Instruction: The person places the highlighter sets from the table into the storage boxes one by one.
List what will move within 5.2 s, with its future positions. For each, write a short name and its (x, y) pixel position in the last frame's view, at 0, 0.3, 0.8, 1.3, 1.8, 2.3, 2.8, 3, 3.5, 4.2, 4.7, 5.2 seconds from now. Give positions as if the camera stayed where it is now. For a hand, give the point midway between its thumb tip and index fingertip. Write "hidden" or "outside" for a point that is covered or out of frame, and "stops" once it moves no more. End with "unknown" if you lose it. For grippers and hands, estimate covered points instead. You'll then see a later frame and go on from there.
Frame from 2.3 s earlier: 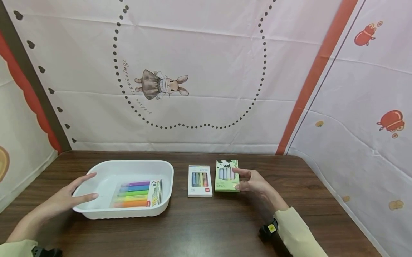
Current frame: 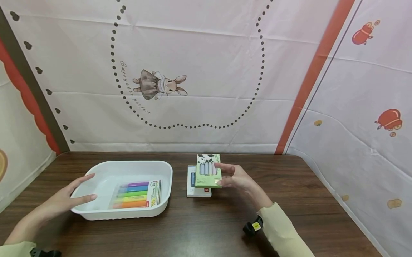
green cow-print highlighter box: (209, 170) (205, 169) (199, 169) (195, 170) (190, 170) (184, 172) (179, 174) (177, 175) (172, 176) (165, 176) (160, 177) (156, 178)
right hand: (213, 175) (210, 174) (205, 173) (200, 174) (195, 175) (190, 176) (184, 178) (182, 178) (177, 180) (170, 180) (165, 181) (159, 182)

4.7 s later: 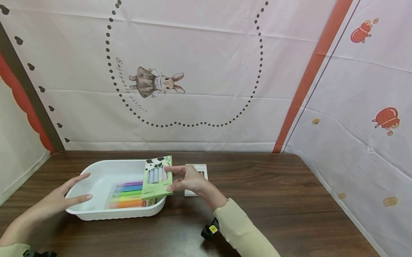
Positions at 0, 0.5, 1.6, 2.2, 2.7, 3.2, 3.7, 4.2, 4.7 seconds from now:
green cow-print highlighter box: (158, 176) (153, 178) (145, 183) (141, 189) stops
right hand: (162, 180) (156, 181) (146, 182) (148, 183) (151, 181) (158, 176) (166, 172) (174, 170) (181, 169)

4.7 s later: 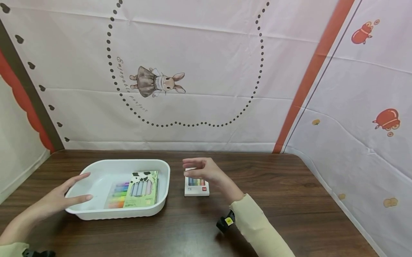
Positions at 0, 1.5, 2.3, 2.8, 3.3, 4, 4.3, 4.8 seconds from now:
right hand: (181, 169) (198, 167) (207, 167) (208, 170) (208, 173) (205, 178) (204, 179) (202, 181)

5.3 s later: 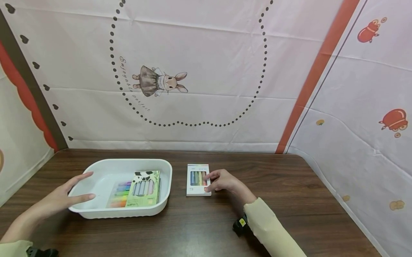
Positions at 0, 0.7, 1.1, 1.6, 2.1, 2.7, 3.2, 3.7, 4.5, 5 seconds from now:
right hand: (202, 186) (201, 189) (201, 190) (202, 192) (202, 193) (202, 189) (203, 182) (205, 181) (207, 178) (207, 177)

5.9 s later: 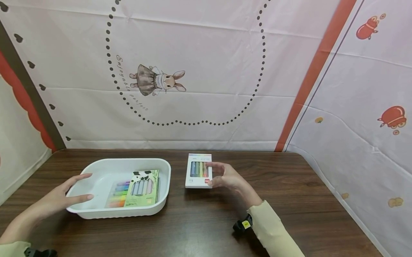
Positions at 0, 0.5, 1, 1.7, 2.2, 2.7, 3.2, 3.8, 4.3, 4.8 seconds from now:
white highlighter box with red logo: (199, 171) (195, 170) (190, 170) (182, 170) (177, 170) (172, 170) (167, 172) (161, 174) (155, 177) (150, 178)
right hand: (205, 175) (202, 175) (197, 175) (189, 174) (183, 174) (178, 173) (173, 176) (167, 177) (160, 179) (154, 180)

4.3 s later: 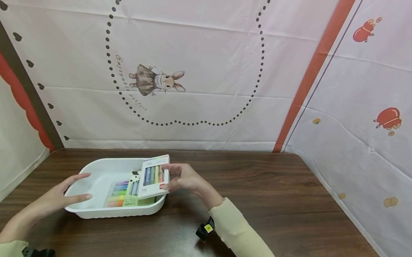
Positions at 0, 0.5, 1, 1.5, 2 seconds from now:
white highlighter box with red logo: (154, 176) (149, 178) (144, 179) (142, 181) (141, 184)
right hand: (159, 179) (153, 179) (148, 180) (146, 181) (148, 184)

